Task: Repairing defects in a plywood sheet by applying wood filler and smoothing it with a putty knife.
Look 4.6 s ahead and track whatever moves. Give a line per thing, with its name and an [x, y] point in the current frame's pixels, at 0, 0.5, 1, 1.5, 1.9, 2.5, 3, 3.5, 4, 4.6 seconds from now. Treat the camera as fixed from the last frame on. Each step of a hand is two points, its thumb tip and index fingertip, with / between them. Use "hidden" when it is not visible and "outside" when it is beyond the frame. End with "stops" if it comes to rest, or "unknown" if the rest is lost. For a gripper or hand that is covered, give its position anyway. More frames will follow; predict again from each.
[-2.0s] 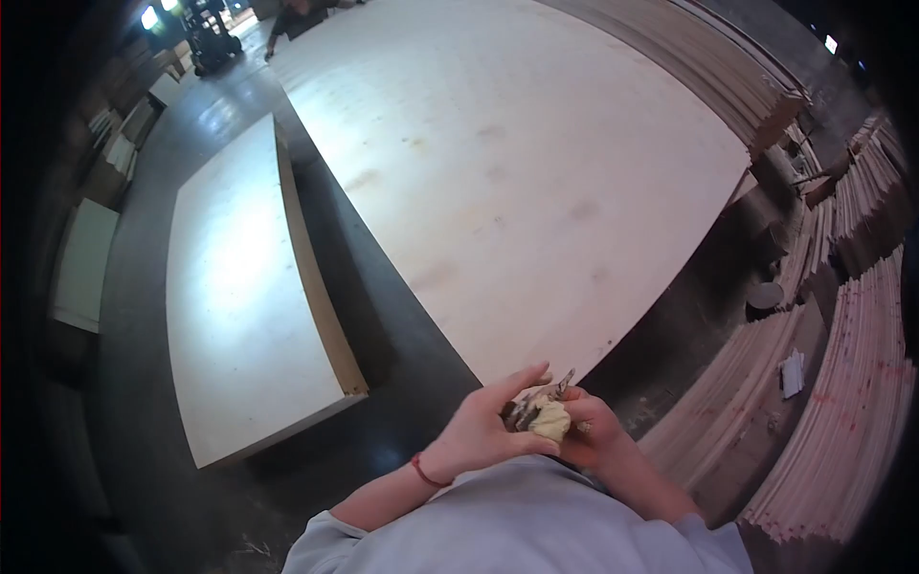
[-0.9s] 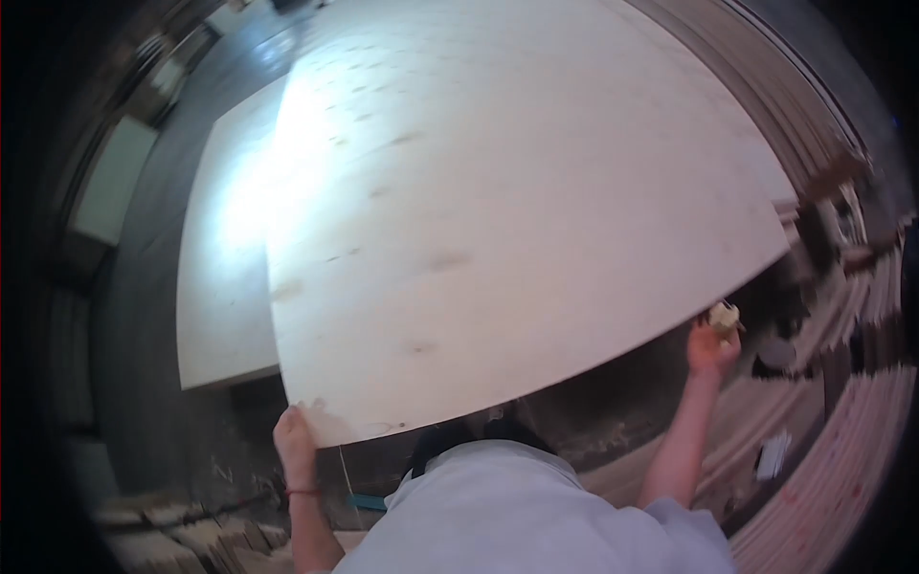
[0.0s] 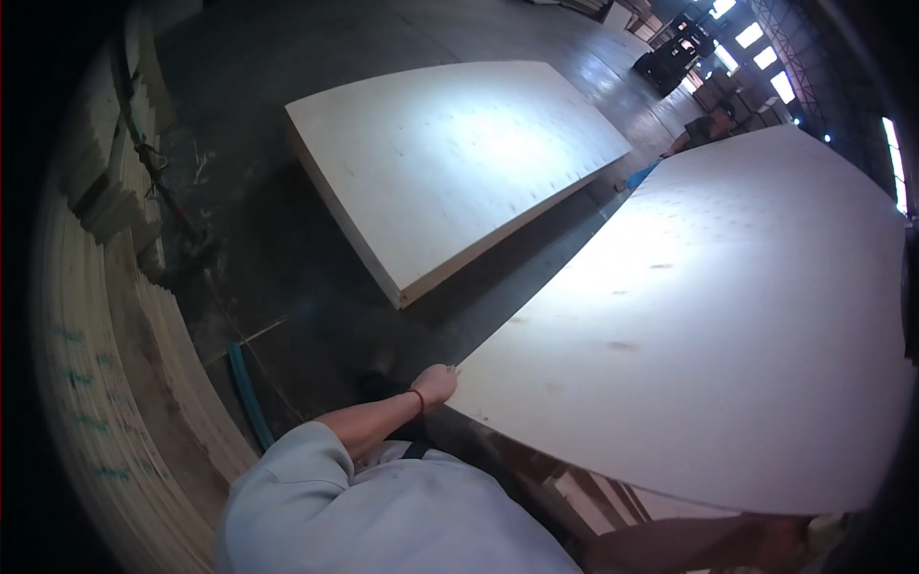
putty knife with lump of yellow filler: [824, 531] [745, 287] [654, 315] [597, 248] [563, 197] [553, 230] [522, 297] [370, 165] [304, 93] [343, 86]
small metal blade: hidden hidden hidden hidden [487, 186] [535, 210] [513, 268] [348, 137] [245, 116] [251, 114]
large plywood sheet: [718, 287] [615, 137] [480, 132] [493, 112] [456, 166] stops
left hand: [454, 371]/[448, 381] [474, 297]/[477, 311] [386, 311]/[393, 322] [436, 248]/[427, 266] [505, 186]/[488, 195] [548, 223]/[558, 198] [528, 288]/[526, 277] [355, 140]/[373, 139] [246, 114]/[248, 120] [252, 114]/[251, 115]

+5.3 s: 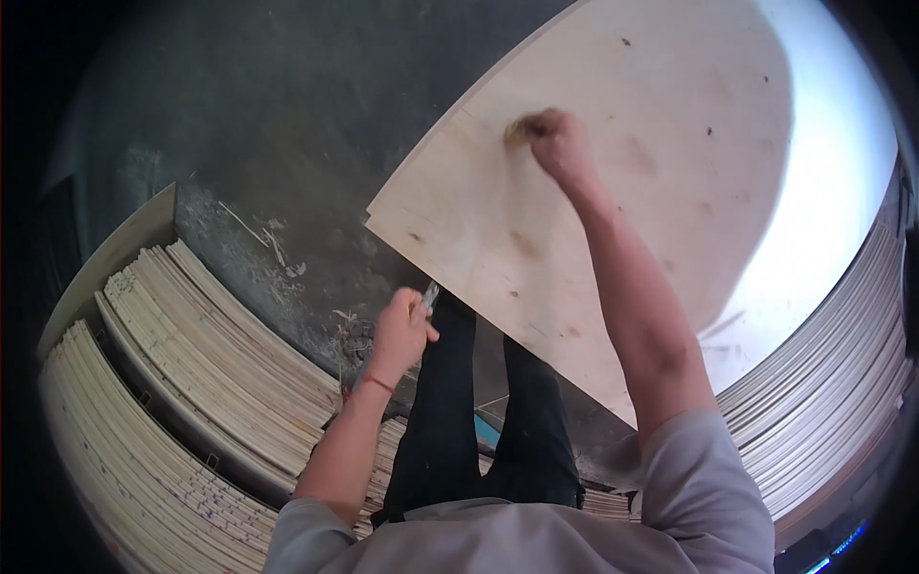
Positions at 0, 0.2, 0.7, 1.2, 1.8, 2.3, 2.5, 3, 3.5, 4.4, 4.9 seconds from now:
putty knife with lump of yellow filler: [523, 131] [518, 129] [587, 242] [576, 278] [598, 472] outside outside outside outside [663, 573] [692, 570]
small metal blade: [429, 298] [453, 193] hidden hidden [520, 439] outside outside outside outside [697, 567] [693, 571]
left hand: [424, 307]/[422, 311] [440, 202]/[437, 208] [524, 261]/[525, 258] [612, 207]/[613, 206] [511, 448]/[505, 446] outside outside outside outside [692, 568]/[692, 567] [691, 571]/[695, 571]
right hand: [526, 133]/[524, 124] [528, 137]/[522, 132] [596, 245]/[594, 239] [584, 281]/[582, 277] [603, 473]/[596, 475] outside outside outside outside outside/[664, 572] [692, 572]/[693, 569]

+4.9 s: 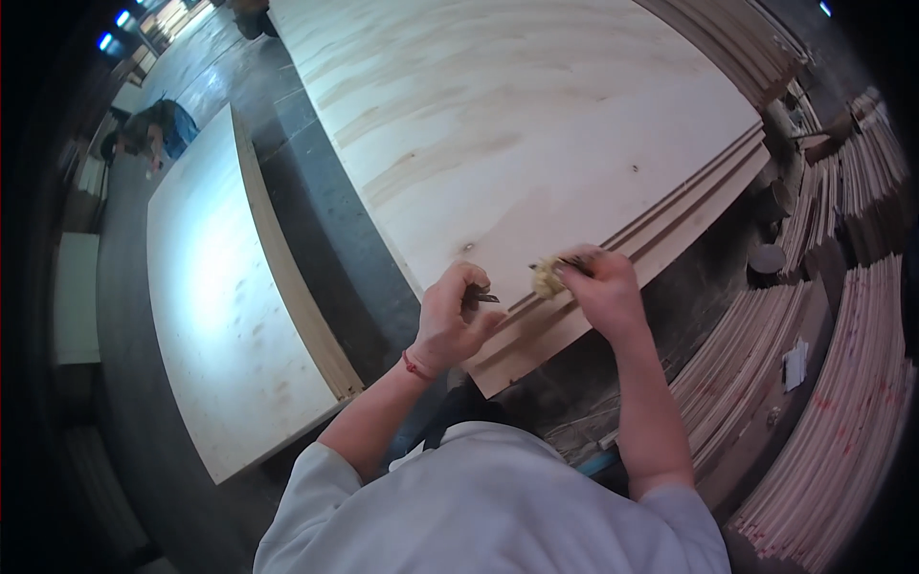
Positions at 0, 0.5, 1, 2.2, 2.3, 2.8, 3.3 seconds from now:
putty knife with lump of yellow filler: [551, 274] [458, 265] [598, 376] [560, 377] [566, 377] [628, 382] [631, 377]
small metal blade: [482, 297] [441, 198] [428, 307] [455, 304] [456, 302] [440, 301] [443, 296]
left hand: [496, 300]/[484, 291] [430, 196]/[428, 199] [425, 312]/[425, 321] [466, 305]/[428, 323] [467, 308]/[431, 326] [462, 312]/[441, 339] [461, 312]/[444, 337]
right hand: [559, 267]/[555, 263] [466, 259]/[471, 259] [600, 375]/[592, 365] [562, 370]/[554, 367] [567, 370]/[559, 367] [631, 375]/[626, 374] [635, 371]/[629, 367]

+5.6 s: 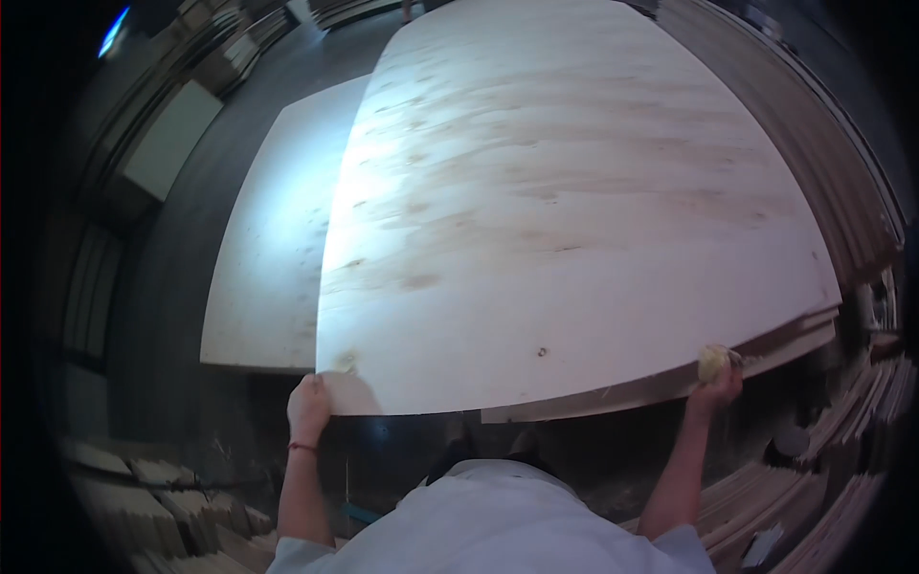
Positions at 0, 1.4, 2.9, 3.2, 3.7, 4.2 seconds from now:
putty knife with lump of yellow filler: [715, 362] [306, 183] [337, 222] [311, 210] [320, 258] [417, 469]
small metal blade: hidden hidden [307, 267] [287, 234] [282, 266] [378, 443]
large plywood sheet: [553, 194] [290, 160] [317, 218] stops
left hand: [319, 376]/[318, 386] [380, 324]/[387, 329] [310, 257]/[319, 273] [289, 231]/[302, 218] [296, 270]/[294, 232] [372, 477]/[403, 449]
right hand: [725, 359]/[725, 348] [301, 182]/[310, 178] [344, 211]/[339, 209] [320, 201]/[315, 198] [329, 255]/[320, 244] [424, 479]/[432, 461]

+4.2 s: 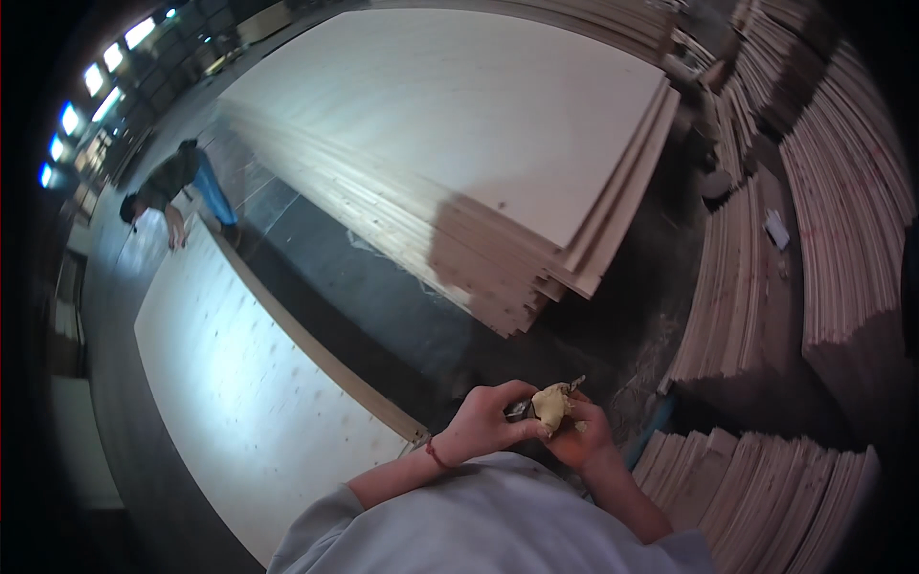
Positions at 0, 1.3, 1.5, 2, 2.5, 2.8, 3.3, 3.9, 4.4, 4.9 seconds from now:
putty knife with lump of yellow filler: [554, 403] [666, 275] [666, 276] [673, 243] [640, 219] [663, 152] [621, 113] [645, 156] [694, 220] [679, 183]
small metal blade: [518, 410] [534, 249] [531, 249] [539, 220] [458, 305] [360, 395] [471, 280] [559, 132] [535, 146] [503, 166]
large plywood sheet: [459, 108] [459, 108] [486, 111] [476, 106] [454, 128] [453, 158] [464, 153] [465, 119] stops
left hand: [548, 432]/[535, 394] [543, 240]/[556, 267] [539, 241]/[550, 260] [560, 210]/[562, 222] [482, 295]/[481, 301] [370, 390]/[374, 394] [474, 288]/[485, 295] [557, 134]/[556, 139] [654, 133]/[653, 134] [508, 162]/[508, 173]
right hand: [567, 401]/[554, 386] [670, 270]/[660, 265] [670, 269]/[660, 268] [676, 239]/[672, 232] [647, 219]/[637, 210] [669, 149]/[664, 145] [622, 111]/[626, 113] [650, 154]/[643, 152] [696, 219]/[693, 223] [682, 184]/[677, 179]

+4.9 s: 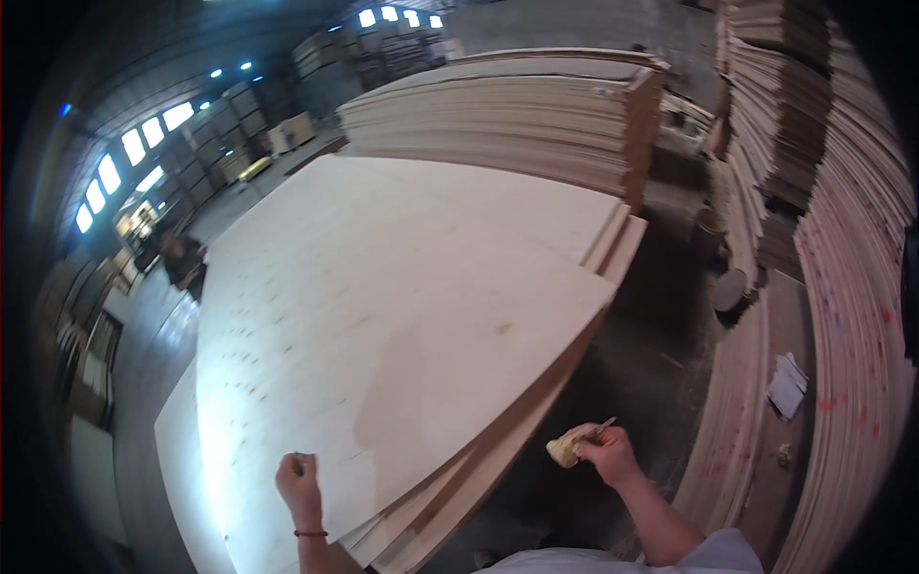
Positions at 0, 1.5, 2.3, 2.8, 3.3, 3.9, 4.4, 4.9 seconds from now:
putty knife with lump of yellow filler: [572, 445] [520, 358] [483, 315] [266, 386] [108, 428] [202, 453] [222, 505] [207, 546]
small metal blade: [299, 464] outside outside [353, 573] [289, 560] hidden hidden [209, 571]
large plywood sheet: [373, 316] [317, 362] [298, 414] [220, 330] [132, 364] [213, 550] [208, 544] [165, 536]
left hand: [306, 457]/[306, 468] outside outside outside/[368, 572] [287, 559]/[302, 559] outside outside [200, 562]/[213, 556]
right hand: [576, 445]/[568, 439] [519, 347]/[514, 347] [476, 316]/[484, 286] unknown

